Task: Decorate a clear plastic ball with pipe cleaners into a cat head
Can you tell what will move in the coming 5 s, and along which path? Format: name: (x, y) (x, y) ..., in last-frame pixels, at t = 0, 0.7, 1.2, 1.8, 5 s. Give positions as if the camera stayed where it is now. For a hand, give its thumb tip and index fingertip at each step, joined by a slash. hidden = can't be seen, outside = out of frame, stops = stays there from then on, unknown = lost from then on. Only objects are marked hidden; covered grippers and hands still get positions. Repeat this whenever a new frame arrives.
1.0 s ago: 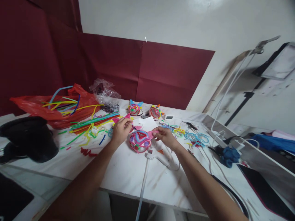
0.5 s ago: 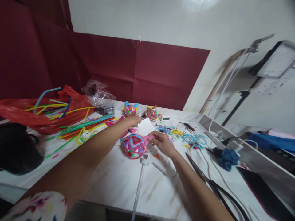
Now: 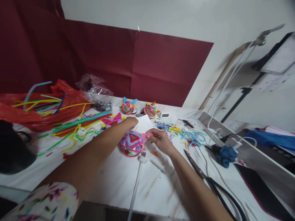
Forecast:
left hand: (140, 126)/(139, 122) (132, 126)/(128, 125) (128, 129)/(130, 127) (131, 132)/(132, 126) unknown
right hand: (144, 136)/(145, 137) (142, 136)/(144, 136) (142, 135)/(144, 136) (142, 134)/(143, 133) (138, 132)/(143, 130)

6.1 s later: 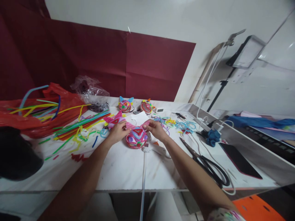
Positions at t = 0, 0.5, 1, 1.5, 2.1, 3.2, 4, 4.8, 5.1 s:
pink triangular pipe cleaner ear: (145, 126) (152, 126) (157, 134) stops
white hot glue gun: (151, 147) (151, 147) (151, 147) (150, 146) (162, 146) (161, 133) (160, 132) (162, 133) (163, 133)
right hand: (142, 126)/(145, 128) (150, 124)/(152, 127) (164, 134)/(164, 131) (160, 154)/(153, 145) (172, 155)/(161, 146) (169, 148)/(160, 142) (167, 146)/(160, 143) (170, 147)/(163, 144) (170, 147)/(163, 144)

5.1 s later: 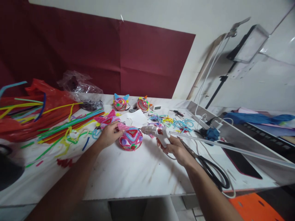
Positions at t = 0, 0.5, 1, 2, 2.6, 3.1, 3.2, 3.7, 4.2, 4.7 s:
pink triangular pipe cleaner ear: (152, 136) (152, 136) (152, 136) (152, 136) (152, 136) (152, 133) (152, 133) (149, 124) (144, 117) (140, 123)
white hot glue gun: (159, 134) (158, 134) (158, 134) (158, 139) (151, 156) (150, 159) stops
right hand: (167, 149)/(159, 145) (166, 150)/(159, 145) (165, 150)/(157, 145) (166, 155)/(157, 142) (163, 167)/(152, 154) (153, 135)/(152, 134) (152, 136)/(152, 133) (146, 127)/(150, 121) (144, 117)/(146, 121) (139, 123)/(145, 126)

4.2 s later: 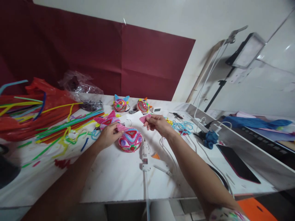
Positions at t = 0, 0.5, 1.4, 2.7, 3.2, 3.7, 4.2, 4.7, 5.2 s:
pink triangular pipe cleaner ear: (145, 119) (140, 124) (138, 125) stops
right hand: (144, 119)/(146, 122) (139, 124)/(144, 127) (137, 125)/(142, 128) (135, 126)/(140, 130) stops

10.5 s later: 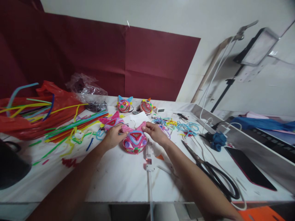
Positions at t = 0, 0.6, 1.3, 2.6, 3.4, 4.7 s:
right hand: (140, 127)/(143, 131) (142, 126)/(143, 128) (143, 128)/(143, 128) (142, 128)/(143, 132) (142, 128)/(142, 130) (148, 120)/(144, 124)

